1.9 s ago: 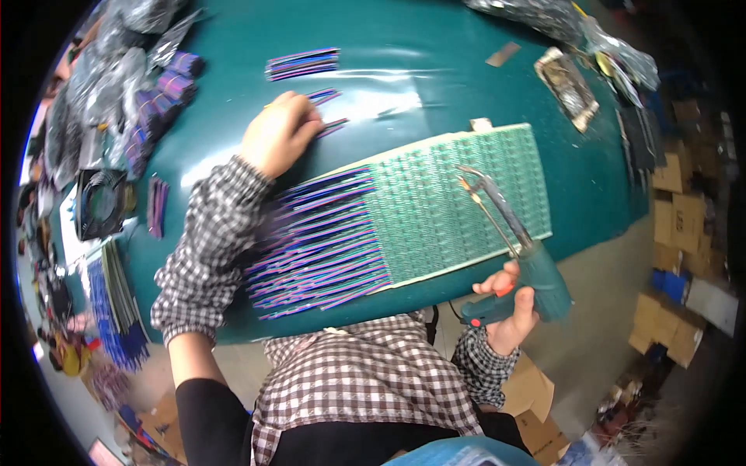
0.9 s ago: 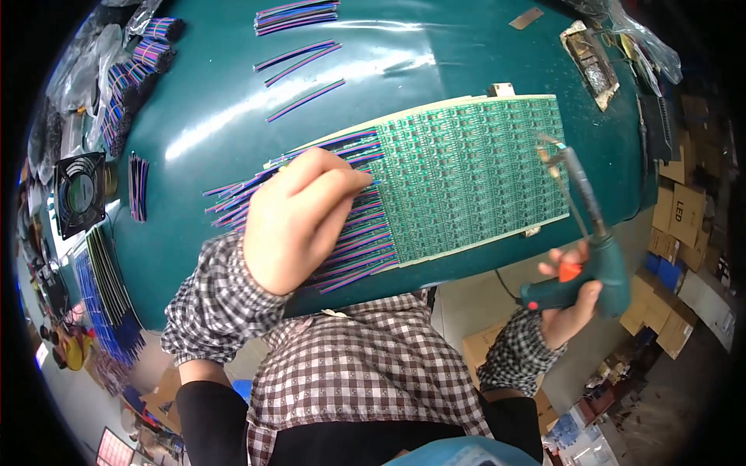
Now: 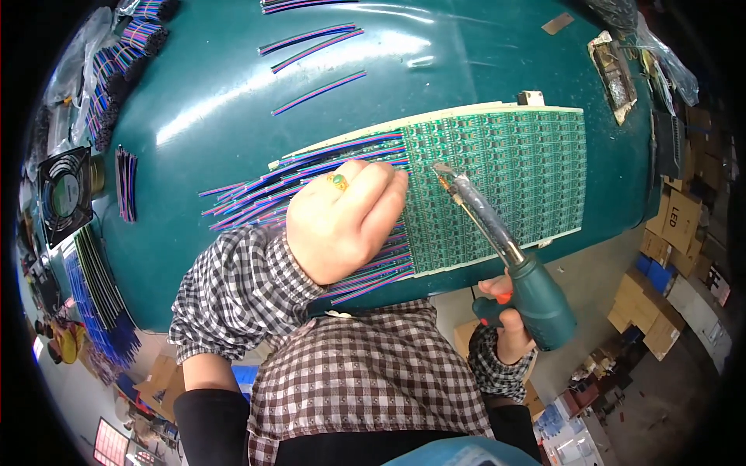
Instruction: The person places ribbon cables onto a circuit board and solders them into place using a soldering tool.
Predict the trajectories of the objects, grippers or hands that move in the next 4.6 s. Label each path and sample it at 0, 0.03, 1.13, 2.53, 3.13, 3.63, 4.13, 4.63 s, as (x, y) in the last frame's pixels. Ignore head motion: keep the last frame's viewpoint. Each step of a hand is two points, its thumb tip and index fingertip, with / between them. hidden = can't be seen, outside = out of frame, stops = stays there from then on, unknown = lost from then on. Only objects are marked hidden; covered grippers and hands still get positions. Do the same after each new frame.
teal soldering gun: (527, 275) (527, 275) (508, 267) (506, 270) (511, 271) (508, 270) stops
right hand: (503, 317)/(506, 269) (504, 317)/(506, 268) (463, 313)/(490, 268) (459, 316)/(490, 273) (466, 319)/(494, 269) unknown

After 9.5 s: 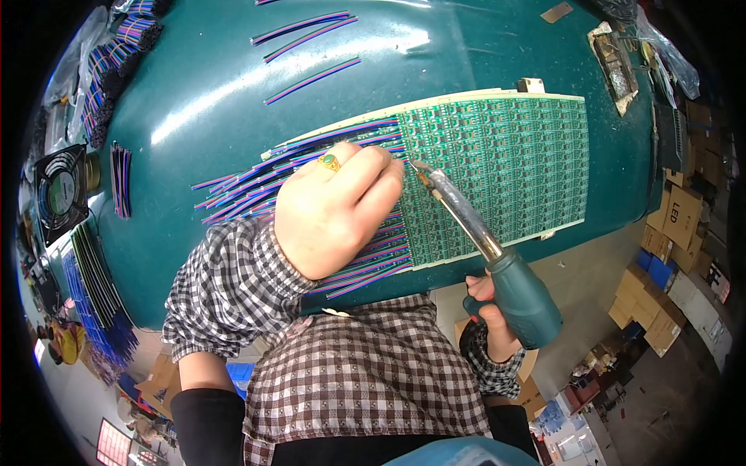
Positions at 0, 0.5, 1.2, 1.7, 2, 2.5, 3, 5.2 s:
teal soldering gun: (506, 264) (508, 265) (540, 254) (548, 256) (549, 251) (552, 257) (526, 271) (505, 269)
short multicolored ribbon cable: (312, 79) (312, 79) (312, 79) (336, 86) (308, 62) hidden hidden hidden
left hand: (376, 189)/(398, 166) (376, 188)/(397, 165) (359, 203)/(383, 177) (330, 85)/(320, 78) (301, 76)/(307, 64) (368, 205)/(396, 173) (383, 199)/(394, 178) (375, 195)/(395, 177)
right hand: (460, 314)/(492, 266) (462, 315)/(493, 266) (525, 309)/(515, 256) (537, 294)/(525, 250) (538, 290)/(522, 245) (538, 307)/(528, 256) (502, 319)/(499, 273) (462, 314)/(490, 270)

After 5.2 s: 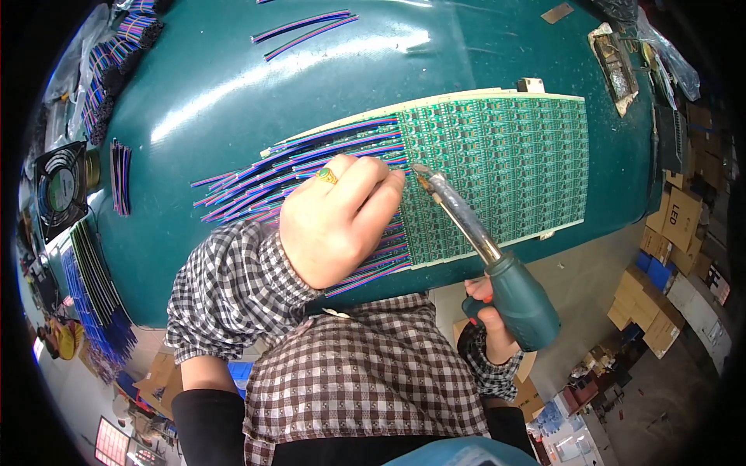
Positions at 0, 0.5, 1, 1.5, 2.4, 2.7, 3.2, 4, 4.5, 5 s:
right hand: (462, 314)/(489, 270) (472, 316)/(496, 272) (468, 317)/(488, 276) (461, 318)/(490, 271) (460, 319)/(486, 273) (465, 319)/(490, 276) (463, 321)/(486, 277) (465, 321)/(487, 279) (477, 319)/(483, 286) (479, 319)/(485, 278)

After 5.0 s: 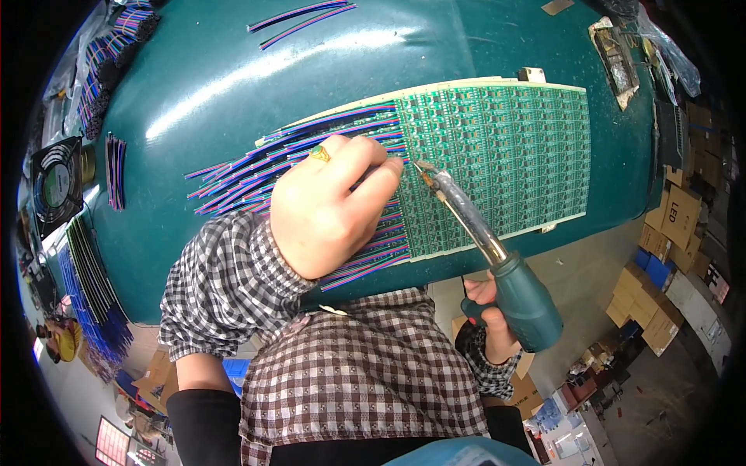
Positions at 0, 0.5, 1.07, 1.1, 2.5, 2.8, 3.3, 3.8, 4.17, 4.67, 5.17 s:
teal soldering gun: (508, 268) (509, 268) (506, 269) (508, 269) (559, 250) (561, 259) (555, 260) (543, 265) (522, 276) (509, 274) (507, 274)
left hand: (377, 188)/(394, 169) (376, 189)/(392, 171) (377, 189)/(393, 171) (377, 189)/(393, 171) (305, 44)/(288, 38) (304, 41)/(297, 36) (369, 197)/(400, 171) (377, 207)/(400, 168) (378, 206)/(399, 172) (376, 199)/(402, 175) unknown
right hand: (480, 314)/(486, 272) (483, 313)/(485, 275) (466, 316)/(485, 276) (469, 315)/(486, 276) (554, 294)/(532, 247) (551, 303)/(529, 252) (546, 306)/(526, 258) (526, 313)/(518, 260) (498, 324)/(502, 271) (465, 320)/(487, 282) (463, 319)/(486, 281)

